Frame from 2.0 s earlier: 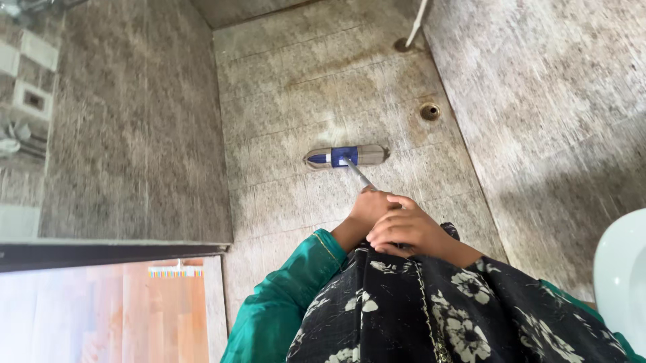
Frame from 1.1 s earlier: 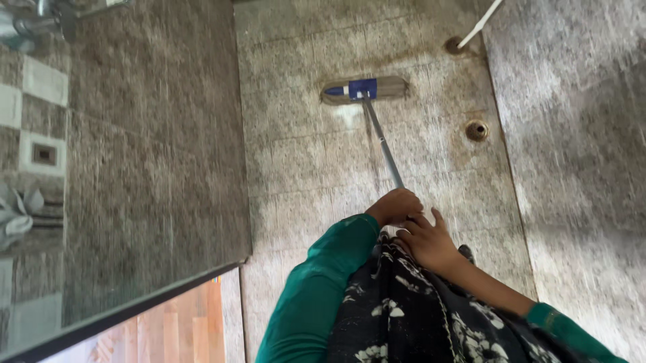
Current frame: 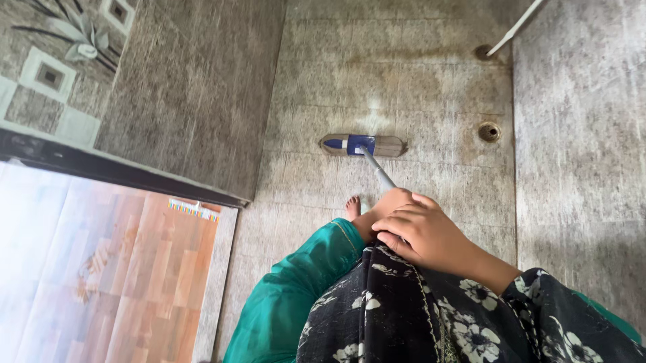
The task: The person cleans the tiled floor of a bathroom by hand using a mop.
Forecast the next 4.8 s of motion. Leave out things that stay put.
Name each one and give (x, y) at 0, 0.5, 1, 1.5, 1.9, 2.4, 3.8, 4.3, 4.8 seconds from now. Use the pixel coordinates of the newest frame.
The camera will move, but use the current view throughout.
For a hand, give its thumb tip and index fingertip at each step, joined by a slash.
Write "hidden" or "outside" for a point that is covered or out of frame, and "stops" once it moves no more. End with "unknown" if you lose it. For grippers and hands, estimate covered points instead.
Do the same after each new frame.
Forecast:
blue flat mop with grey handle: (370, 159) (355, 96) (333, 55) (347, 118) (350, 152) (325, 105) (311, 165) (276, 124) (279, 107)
left hand: (420, 214)/(415, 217) (397, 184)/(391, 179) (348, 139)/(353, 136) (382, 167)/(376, 167) (397, 214)/(395, 206) (359, 177)/(356, 174) (370, 230)/(371, 219) (316, 190)/(319, 184) (302, 181)/(307, 159)
right hand: (383, 239)/(380, 229) (352, 189)/(356, 185) (342, 155)/(335, 145) (367, 183)/(367, 169) (377, 229)/(381, 224) (333, 193)/(336, 186) (345, 248)/(353, 243) (278, 194)/(286, 193) (293, 188)/(292, 182)

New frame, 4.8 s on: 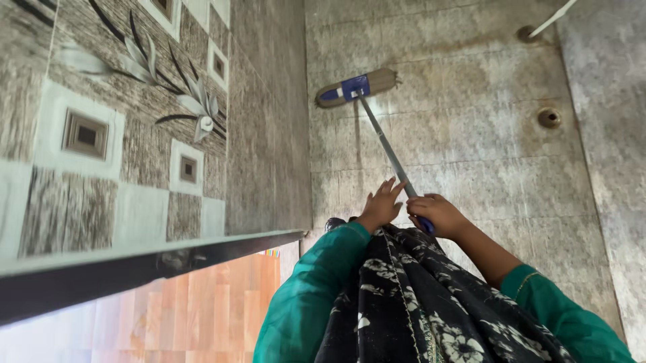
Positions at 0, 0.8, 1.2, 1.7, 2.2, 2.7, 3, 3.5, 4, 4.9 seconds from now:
blue flat mop with grey handle: (378, 129) (448, 221) (448, 168) (407, 119) (433, 130) (483, 175) (461, 164) (414, 76) (416, 103) (464, 152)
left hand: (402, 205)/(405, 180) (475, 280)/(486, 273) (471, 247)/(484, 245) (408, 190)/(417, 184) (451, 194)/(457, 182) (515, 231)/(524, 213) (505, 237)/(518, 225) (445, 149)/(449, 142) (458, 170)/(458, 155) (536, 205)/(532, 190)
right hand: (412, 220)/(410, 214) (496, 333)/(503, 337) (492, 305)/(499, 302) (409, 234)/(411, 227) (469, 234)/(471, 231) (561, 269)/(565, 266) (545, 274)/(544, 266) (459, 178)/(459, 171) (492, 193)/(482, 183) (578, 224)/(563, 218)

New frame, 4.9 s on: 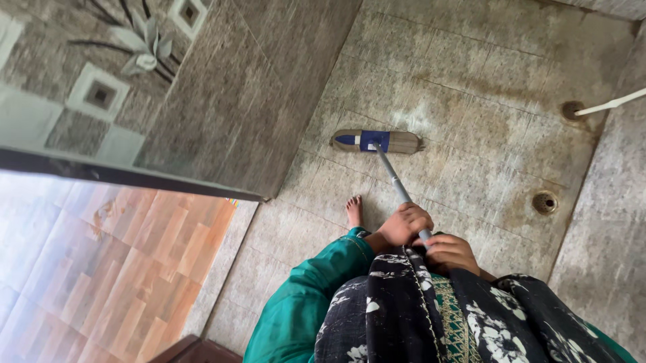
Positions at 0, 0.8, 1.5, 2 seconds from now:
blue flat mop with grey handle: (389, 167) (375, 79) (372, 201) (346, 116)
left hand: (427, 238)/(430, 224) (392, 157)/(399, 142) (397, 263)/(402, 254) (372, 190)/(368, 186)
right hand: (438, 267)/(434, 257) (405, 185)/(396, 174) (406, 302)/(408, 296) (361, 223)/(363, 217)

